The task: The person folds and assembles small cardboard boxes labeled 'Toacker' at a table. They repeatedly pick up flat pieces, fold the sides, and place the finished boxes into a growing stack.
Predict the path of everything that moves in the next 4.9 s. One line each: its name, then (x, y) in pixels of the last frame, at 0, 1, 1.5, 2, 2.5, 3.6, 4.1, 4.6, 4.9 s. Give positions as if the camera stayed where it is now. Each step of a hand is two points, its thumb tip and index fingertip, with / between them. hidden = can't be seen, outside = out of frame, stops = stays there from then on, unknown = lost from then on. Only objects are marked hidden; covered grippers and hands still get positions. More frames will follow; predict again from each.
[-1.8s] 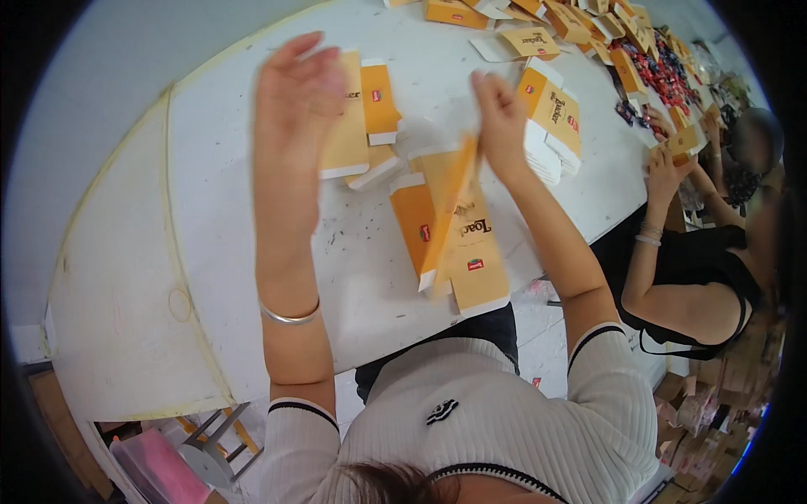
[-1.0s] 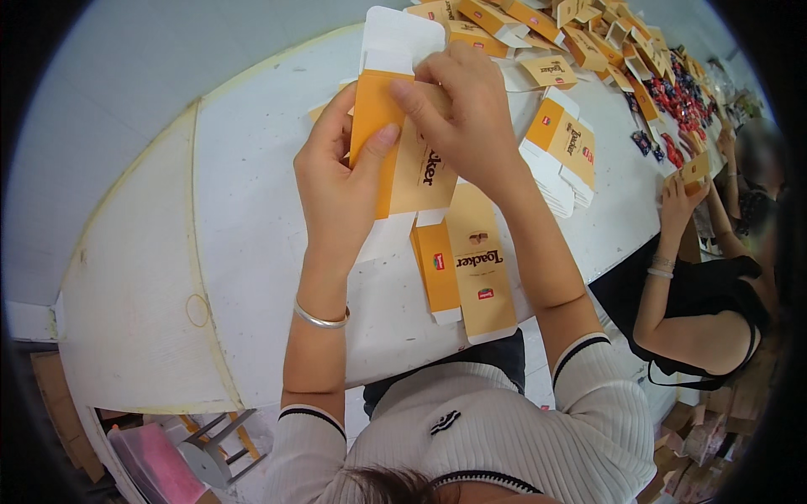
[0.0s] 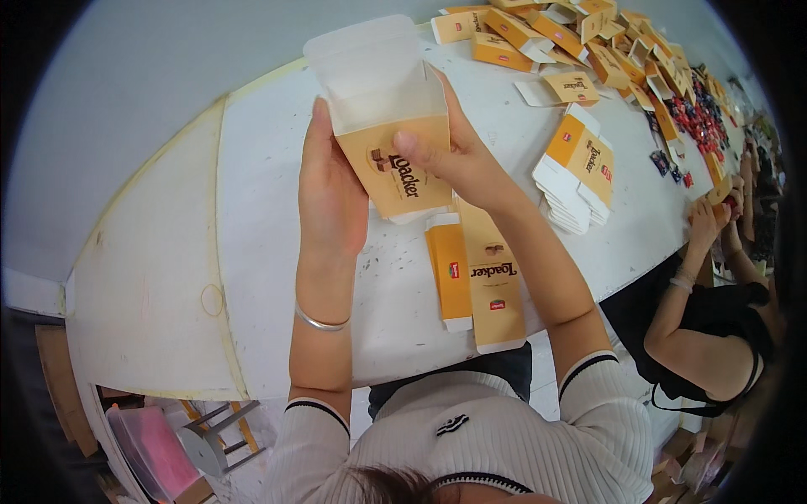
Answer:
yellow Loacker cardboard box: (395, 151) (427, 183) (414, 202) (422, 209) (405, 197) hidden hidden hidden hidden
yellow Loacker cardboard box: (480, 271) (480, 271) (480, 271) (480, 271) (480, 271) (481, 269) (509, 203) (435, 151) (428, 150)
left hand: (319, 105)/(365, 84) (448, 159)/(416, 99) (435, 170)/(394, 97) (451, 179)/(407, 92) (400, 127)/(372, 97) (249, 116)/(275, 86) (409, 135)/(398, 97) (402, 136)/(384, 104) (413, 133)/(388, 96)
right hand: (400, 134)/(396, 66) (455, 118)/(418, 89) (432, 131)/(402, 118) (444, 131)/(406, 122) (433, 112)/(415, 99) (451, 205)/(464, 188) (537, 108)/(531, 139) (493, 76)/(490, 72) (432, 96)/(449, 101)

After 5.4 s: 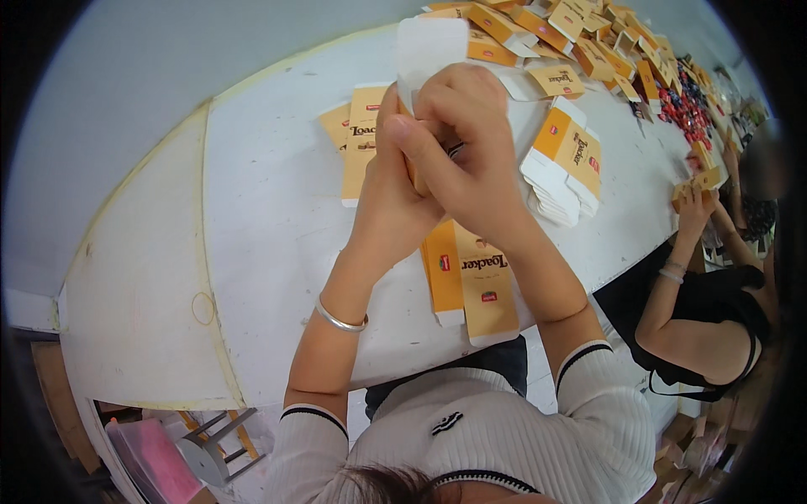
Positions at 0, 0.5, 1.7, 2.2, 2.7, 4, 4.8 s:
yellow Loacker cardboard box: (422, 139) (395, 136) (399, 178) (407, 191) (404, 185) hidden hidden
yellow Loacker cardboard box: (473, 266) (473, 266) (473, 266) (473, 266) (473, 266) (471, 262) (488, 188)
left hand: (462, 177)/(397, 89) (305, 107)/(357, 79) (407, 157)/(383, 110) (422, 167)/(382, 94) (402, 136)/(369, 85) (297, 103)/(305, 86) (442, 153)/(431, 117)
right hand: (404, 124)/(428, 110) (391, 119)/(414, 32) (408, 135)/(389, 107) (422, 124)/(394, 108) (423, 111)/(395, 97) (444, 194)/(457, 176) (558, 38)/(526, 46)

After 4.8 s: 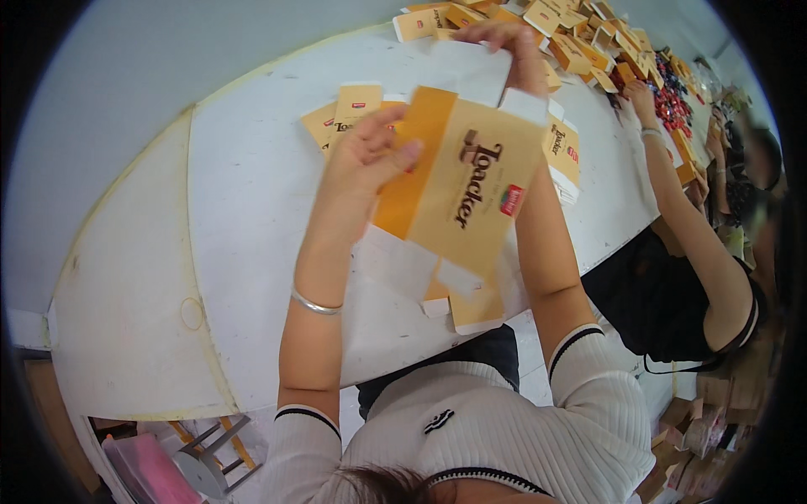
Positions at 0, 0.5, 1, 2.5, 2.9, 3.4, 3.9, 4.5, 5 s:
yellow Loacker cardboard box: (464, 176) (394, 136) (388, 123) (397, 163) (387, 174) (395, 189) (387, 181) hidden hidden
yellow Loacker cardboard box: (473, 300) (473, 300) (473, 300) (473, 300) (473, 300) (473, 300) (473, 300) (473, 300) (449, 249)
left hand: (417, 146)/(406, 113) (377, 128)/(356, 101) (411, 151)/(360, 89) (414, 153)/(372, 84) (407, 155)/(367, 98) (420, 162)/(374, 93) (395, 136)/(353, 92) (256, 102)/(257, 82) (270, 101)/(275, 84)
right hand: (525, 30)/(494, 40) (394, 89)/(417, 93) (364, 133)/(396, 122) (418, 108)/(389, 85) (421, 93)/(378, 100) (408, 113)/(375, 100) (419, 97)/(399, 96) (548, 50)/(523, 49) (425, 176)/(441, 170)

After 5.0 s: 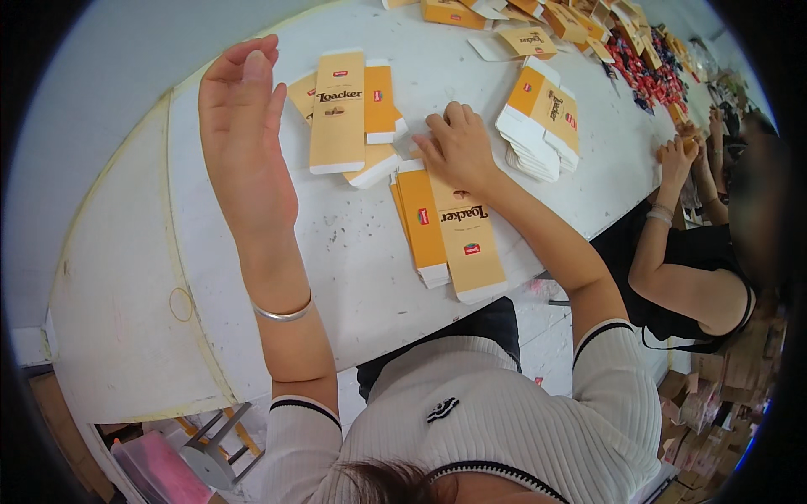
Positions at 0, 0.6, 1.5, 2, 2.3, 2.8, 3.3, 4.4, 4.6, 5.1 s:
yellow Loacker cardboard box: (450, 217) (509, 113) (419, 46) (390, 28) (384, 187) (387, 328) (326, 118) (314, 24) (399, 31) (384, 77)
left hand: (249, 58)/(257, 43) (433, 112)/(414, 76) (440, 128)/(383, 59) (292, 63)/(338, 40) (355, 67)/(383, 75) (234, 87)/(249, 80) (326, 81)/(337, 58) (340, 94)/(330, 62) (395, 133)/(389, 88) (379, 126)/(353, 79)
right hand: (420, 142)/(437, 136) (502, 2)/(487, 18) (377, 86)/(395, 74) (389, 55)/(370, 21) (367, 84)/(323, 58) (436, 355)/(375, 329) (423, 168)/(388, 107) (395, 70)/(383, 45) (435, 57)/(452, 66) (376, 101)/(348, 62)

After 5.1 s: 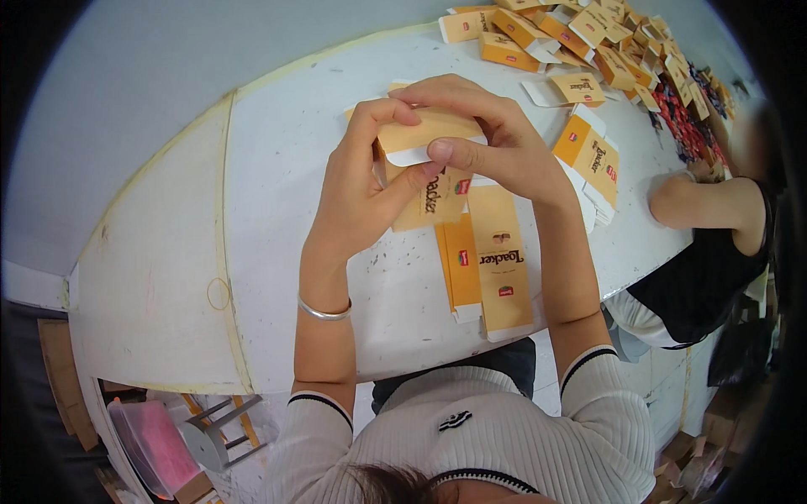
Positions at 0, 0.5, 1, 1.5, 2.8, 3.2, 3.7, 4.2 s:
yellow Loacker cardboard box: (429, 170) (427, 192) (431, 201) (413, 194) hidden hidden hidden hidden
yellow Loacker cardboard box: (489, 258) (489, 258) (489, 258) (489, 258) (490, 258) (516, 222) (423, 157) (430, 134)
left hand: (428, 169)/(409, 122) (448, 172)/(403, 96) (451, 179)/(410, 101) (388, 119)/(363, 99) (294, 101)/(316, 93) (487, 178)/(472, 137) (408, 133)/(393, 97) (479, 170)/(436, 105)
right hand: (428, 150)/(406, 108) (434, 138)/(405, 124) (442, 141)/(413, 128) (424, 122)/(417, 93) (458, 184)/(476, 177) (574, 66)/(544, 100) (421, 115)/(442, 105) (413, 125)/(441, 130)

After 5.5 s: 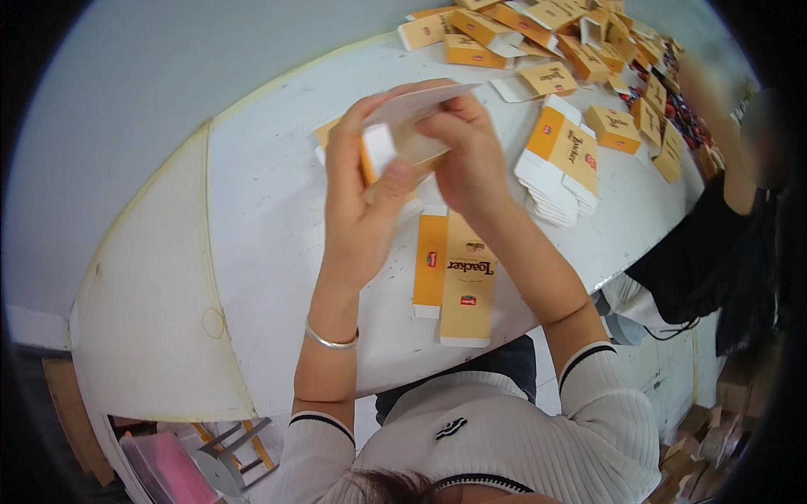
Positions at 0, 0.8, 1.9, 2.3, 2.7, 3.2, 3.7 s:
yellow Loacker cardboard box: (406, 145) (399, 197) (386, 214) (387, 210) (468, 184) hidden hidden
yellow Loacker cardboard box: (456, 267) (456, 267) (456, 267) (456, 267) (456, 267) (456, 268) (439, 225)
left hand: (404, 152)/(366, 100) (415, 174)/(371, 156) (387, 161)/(335, 112) (365, 146)/(338, 141) (260, 132)/(263, 120) (268, 133)/(275, 120) (463, 241)/(454, 146)
right hand: (424, 124)/(406, 97) (435, 103)/(377, 129) (409, 153)/(367, 135) (396, 134)/(383, 127) (480, 121)/(466, 117) (439, 192)/(462, 187) (491, 69)/(493, 104)

